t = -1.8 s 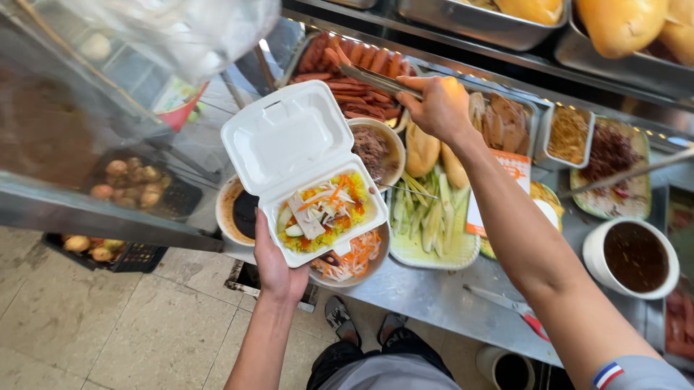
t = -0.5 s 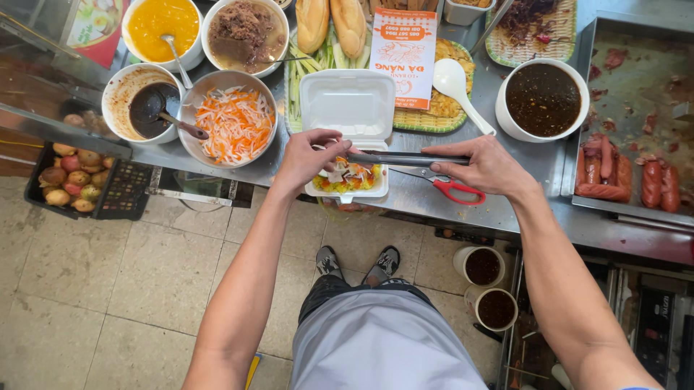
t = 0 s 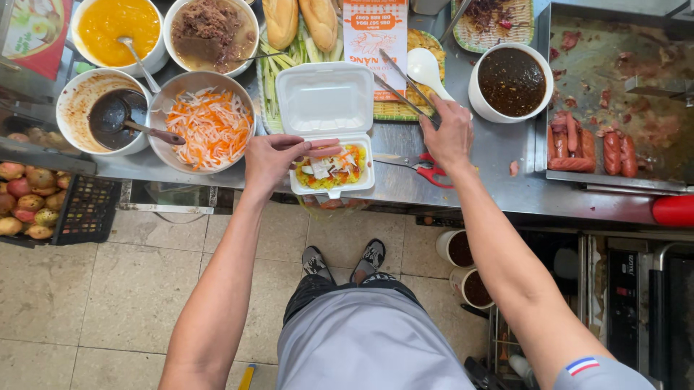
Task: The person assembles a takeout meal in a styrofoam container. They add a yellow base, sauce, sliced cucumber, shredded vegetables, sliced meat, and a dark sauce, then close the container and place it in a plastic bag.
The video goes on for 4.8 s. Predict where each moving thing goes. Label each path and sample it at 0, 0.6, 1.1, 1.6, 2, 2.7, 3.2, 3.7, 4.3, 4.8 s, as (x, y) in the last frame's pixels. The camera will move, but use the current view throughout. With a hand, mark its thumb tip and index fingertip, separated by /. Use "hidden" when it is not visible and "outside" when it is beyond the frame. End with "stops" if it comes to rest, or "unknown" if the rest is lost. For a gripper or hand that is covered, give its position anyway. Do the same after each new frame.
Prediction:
white styrofoam meal container: (327, 132) (327, 132) (327, 132) (327, 132) (327, 132) (336, 114) (332, 81) (340, 35) outside outside
metal tongs: (408, 89) (419, 94) (419, 94) (419, 94) (419, 94) (419, 94) (419, 94) (423, 81) outside outside
red-handled scissors: (418, 167) (434, 177) (377, 201) (365, 206) (390, 192) (413, 129) (413, 151) (408, 144) stops
pink sausage strips: (321, 147) (328, 149) (345, 155) (334, 157) (332, 158) (343, 139) (343, 91) (361, 71) (228, 14) outside
left hand: (305, 145)/(300, 141) (307, 148)/(308, 142) (329, 150)/(330, 149) (317, 150)/(319, 148) (303, 156)/(292, 148) (283, 134)/(318, 126) (273, 87)/(314, 76) (291, 67)/(328, 51) (146, 22)/outside outside
right hand: (425, 120)/(435, 98) (432, 200)/(436, 180) (386, 208)/(364, 219) (374, 211)/(354, 226) (379, 207)/(377, 201) (391, 143)/(393, 129) (432, 167)/(433, 138) (431, 105)/(446, 85) outside outside

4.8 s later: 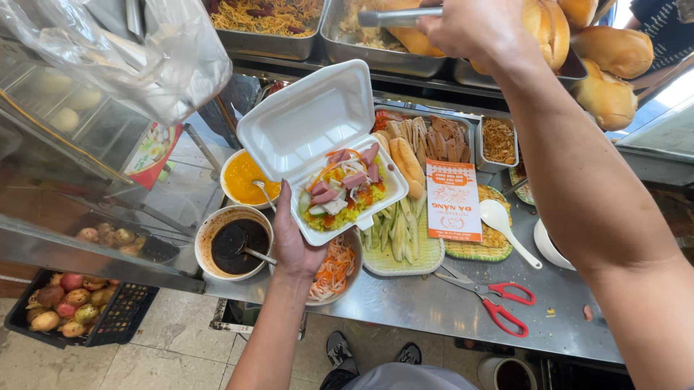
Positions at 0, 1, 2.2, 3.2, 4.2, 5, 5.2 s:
white styrofoam meal container: (323, 157) (336, 178) (367, 182) (460, 180) (466, 172) (619, 247) (674, 249)
metal tongs: (418, 16) (434, 209) (471, 221) (535, 155) (576, 172) outside outside
clump of pale shredded chicken: hidden (350, 205) (381, 217) (471, 206) (479, 191) (624, 284) (682, 286)
left hand: (283, 184)/(317, 167) (300, 205)/(334, 191) (324, 203)/(360, 200) (427, 195)/(452, 187) (438, 181)/(463, 175) (589, 246)/(603, 258) (646, 250)/(656, 259)
right hand: (420, 27)/(434, 17) (475, 228)/(462, 190) (511, 249)/(508, 211) (530, 173)/(546, 163) (576, 198)/(588, 186) outside outside

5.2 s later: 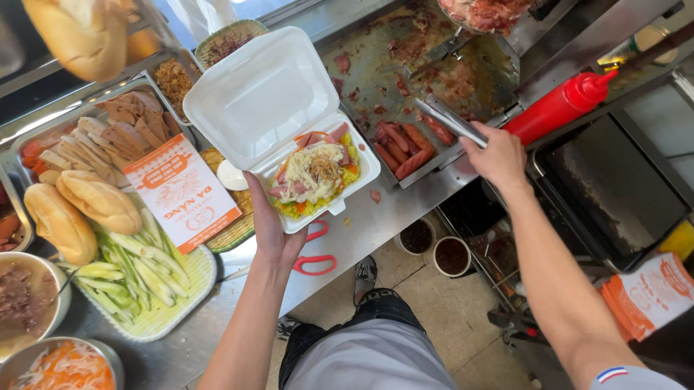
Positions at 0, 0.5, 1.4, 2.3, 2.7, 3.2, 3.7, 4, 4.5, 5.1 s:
white styrofoam meal container: (287, 138) (288, 106) (287, 101) (300, 105) (298, 116) (261, 175) (28, 374) outside outside outside
metal tongs: (453, 122) (380, 64) (380, 76) (412, 58) (400, 65) (363, 169) outside outside (62, 376) outside
clump of pale shredded chicken: (314, 170) (317, 131) (315, 133) (324, 131) (327, 140) (284, 201) (87, 389) outside outside outside
roasted meat scraps: hidden hidden (315, 114) (324, 115) (323, 126) (285, 175) (66, 372) outside outside outside
left hand: (245, 175)/(288, 155) (262, 144)/(292, 124) (262, 139)/(289, 119) (279, 142)/(303, 123) (280, 152)/(301, 132) (235, 214)/(267, 180) outside/(42, 376) outside outside outside
right hand: (460, 140)/(470, 122) (387, 89)/(388, 69) (392, 96)/(391, 76) (429, 86)/(425, 61) (417, 83)/(410, 65) (410, 160)/(381, 141) (187, 356)/(154, 329) (136, 374)/(119, 330) (139, 330)/(129, 304) outside

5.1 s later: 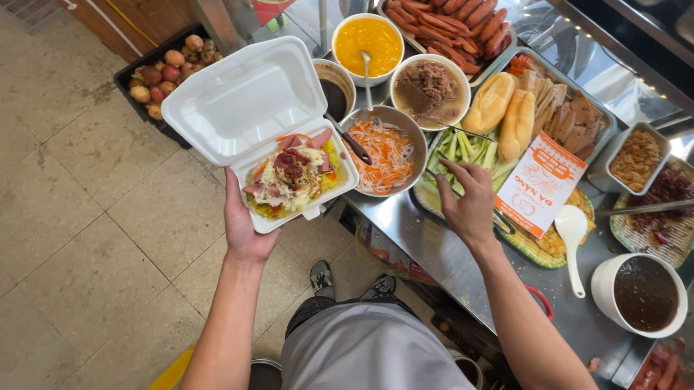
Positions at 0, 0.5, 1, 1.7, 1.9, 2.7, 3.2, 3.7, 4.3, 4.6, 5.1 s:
white styrofoam meal container: (271, 139) (238, 144) (215, 149) (242, 150) (248, 144) (255, 146) (241, 130) (236, 144) (492, 262) (645, 329) outside
clump of pale shredded chicken: (294, 177) (266, 179) (248, 184) (271, 178) (274, 171) (297, 172) (286, 165) (267, 187) hidden hidden hidden
roasted meat scraps: (290, 163) (263, 163) (246, 171) (267, 165) (273, 157) (291, 149) (277, 158) (263, 167) hidden hidden hidden
metal sauce ladle with brown handle: (345, 135) (345, 135) (344, 123) (376, 91) (385, 80) (419, 120) (414, 172) (343, 121) (374, 138) stops
left hand: (229, 170)/(262, 147) (203, 180)/(232, 153) (183, 188)/(216, 160) (207, 186)/(237, 159) (212, 187)/(237, 158) (217, 200)/(250, 162) (201, 182)/(238, 143) (185, 186)/(228, 157) (457, 182)/(496, 214) (599, 268)/(626, 291) outside
right hand: (440, 181)/(445, 164) (328, 183)/(327, 132) (331, 137)/(330, 129) (401, 93)/(395, 89) (430, 84)/(420, 83) (492, 149)/(480, 141) (507, 209)/(495, 190) (355, 136)/(356, 125) (535, 249)/(518, 219) outside/(668, 322) outside

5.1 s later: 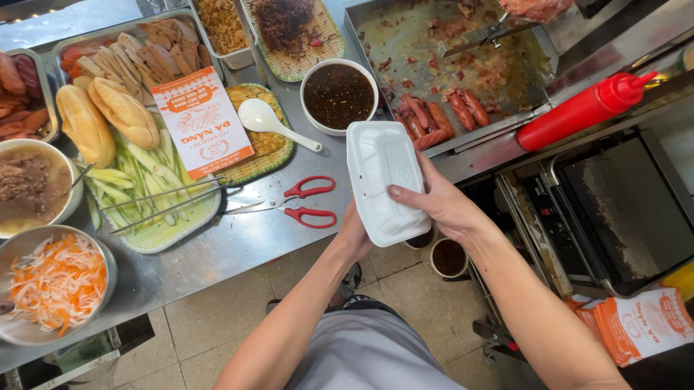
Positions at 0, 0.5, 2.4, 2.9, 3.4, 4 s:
white styrofoam meal container: (387, 182) (385, 176) hidden hidden hidden (378, 171)
translucent plastic bag: hidden hidden hidden hidden outside (278, 205)
left hand: (372, 183)/(386, 171) (298, 201)/(310, 200) outside outside outside (257, 208)/(261, 201)

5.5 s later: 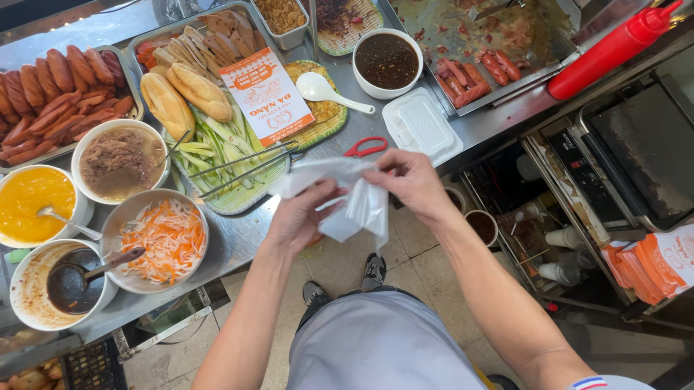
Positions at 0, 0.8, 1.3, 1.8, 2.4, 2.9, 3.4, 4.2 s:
white styrofoam meal container: (422, 127) (422, 127) (422, 127) (423, 128) (396, 184) (415, 129) (438, 130) hidden
translucent plastic bag: (342, 195) (316, 204) (335, 193) (332, 195) (345, 170) (423, 149) (423, 140) hidden
left hand: (332, 186)/(327, 188) (295, 190)/(298, 188) (310, 179)/(299, 177) (282, 185)/(280, 185) (350, 151)/(337, 143) (422, 183)/(394, 143) (474, 131)/(452, 131) outside
right hand: (365, 180)/(367, 175) (346, 188)/(349, 183) (367, 194)/(376, 149) (416, 132)/(433, 110) (410, 171)/(384, 177) (415, 146)/(407, 139) (457, 141)/(462, 140) outside

